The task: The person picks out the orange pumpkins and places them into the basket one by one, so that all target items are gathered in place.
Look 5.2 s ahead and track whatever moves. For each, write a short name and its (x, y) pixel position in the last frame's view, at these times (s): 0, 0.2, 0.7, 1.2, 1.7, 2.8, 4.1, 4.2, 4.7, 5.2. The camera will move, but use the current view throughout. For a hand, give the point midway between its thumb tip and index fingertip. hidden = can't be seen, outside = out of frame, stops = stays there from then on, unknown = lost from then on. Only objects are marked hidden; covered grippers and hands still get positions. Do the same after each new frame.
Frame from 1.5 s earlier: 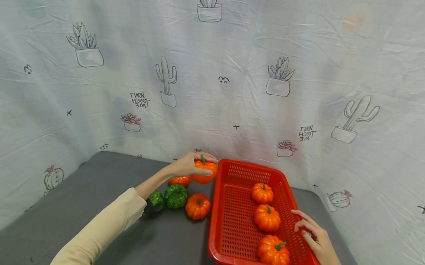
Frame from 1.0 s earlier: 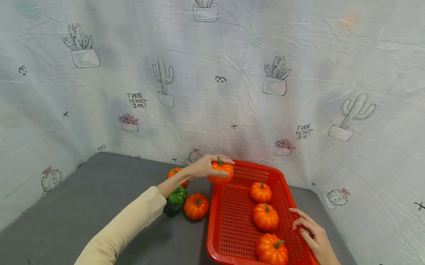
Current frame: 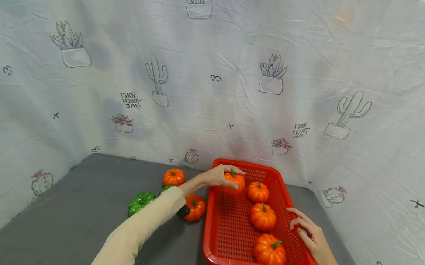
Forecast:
orange pumpkin: (233, 183) (234, 183) (235, 183) (234, 184) (233, 178) (234, 183) (233, 187) (232, 187) (232, 191) (232, 194)
left hand: (240, 184) (238, 185) (243, 182) (241, 184) (240, 178) (241, 184) (238, 190) (238, 190) (237, 196) (237, 199)
right hand: (293, 229) (292, 229) (293, 230) (292, 231) (292, 232) (296, 241) stops

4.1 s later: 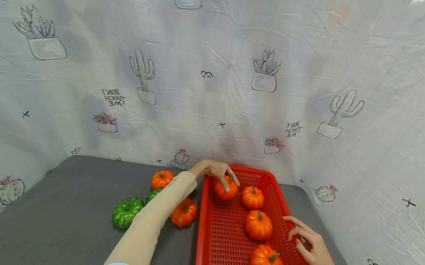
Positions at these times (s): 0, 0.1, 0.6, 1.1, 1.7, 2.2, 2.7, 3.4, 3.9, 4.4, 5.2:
left hand: (232, 191) (231, 192) (230, 198) (230, 201) (225, 198) (224, 197) (223, 188) (210, 163) (189, 185) (186, 200) (181, 209)

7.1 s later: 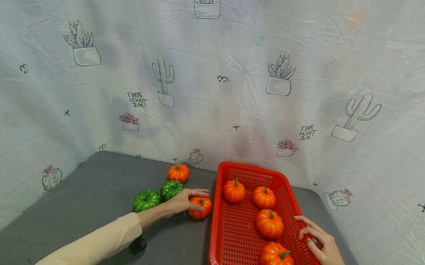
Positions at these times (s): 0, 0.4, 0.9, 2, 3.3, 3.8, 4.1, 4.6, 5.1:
orange pumpkin: (199, 207) (200, 208) (200, 208) (190, 200) (219, 200) (232, 201) (238, 204) (245, 207) (245, 207)
left hand: (205, 204) (208, 207) (208, 209) (199, 196) (228, 196) (242, 200) (249, 202) (255, 206) (254, 210)

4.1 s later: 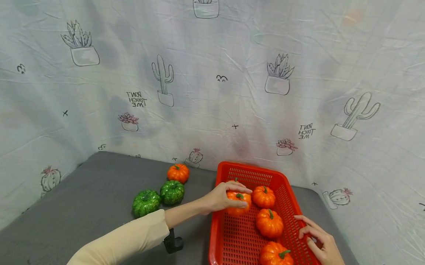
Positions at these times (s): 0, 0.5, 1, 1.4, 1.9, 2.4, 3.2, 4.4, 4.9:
orange pumpkin: (238, 203) (245, 207) (245, 207) (243, 208) (239, 204) (237, 208) (235, 213) (234, 217) (233, 216)
left hand: (248, 201) (255, 205) (254, 209) (250, 211) (246, 211) (244, 214) (241, 222) (238, 225) (236, 225)

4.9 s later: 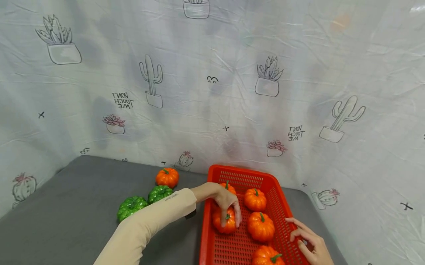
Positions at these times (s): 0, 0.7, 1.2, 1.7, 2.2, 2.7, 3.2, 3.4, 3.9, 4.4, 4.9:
left hand: (229, 229) (227, 227) (227, 224) (227, 223) (227, 224) (227, 225) (227, 225) (228, 225) (231, 212) (225, 199) (193, 196)

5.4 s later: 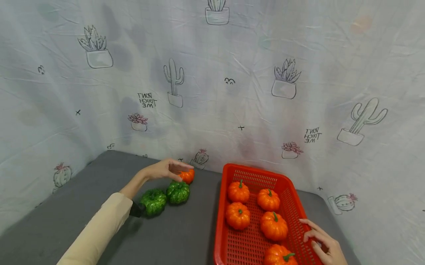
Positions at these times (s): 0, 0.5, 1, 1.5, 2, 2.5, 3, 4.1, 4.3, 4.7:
green pumpkin: (178, 193) (178, 193) (179, 192) (182, 196) (188, 194) (198, 198) (206, 200) stops
left hand: (185, 176) (182, 183) (185, 192) (188, 197) (193, 194) (204, 196) (212, 199) (212, 192) (205, 190) (183, 189)

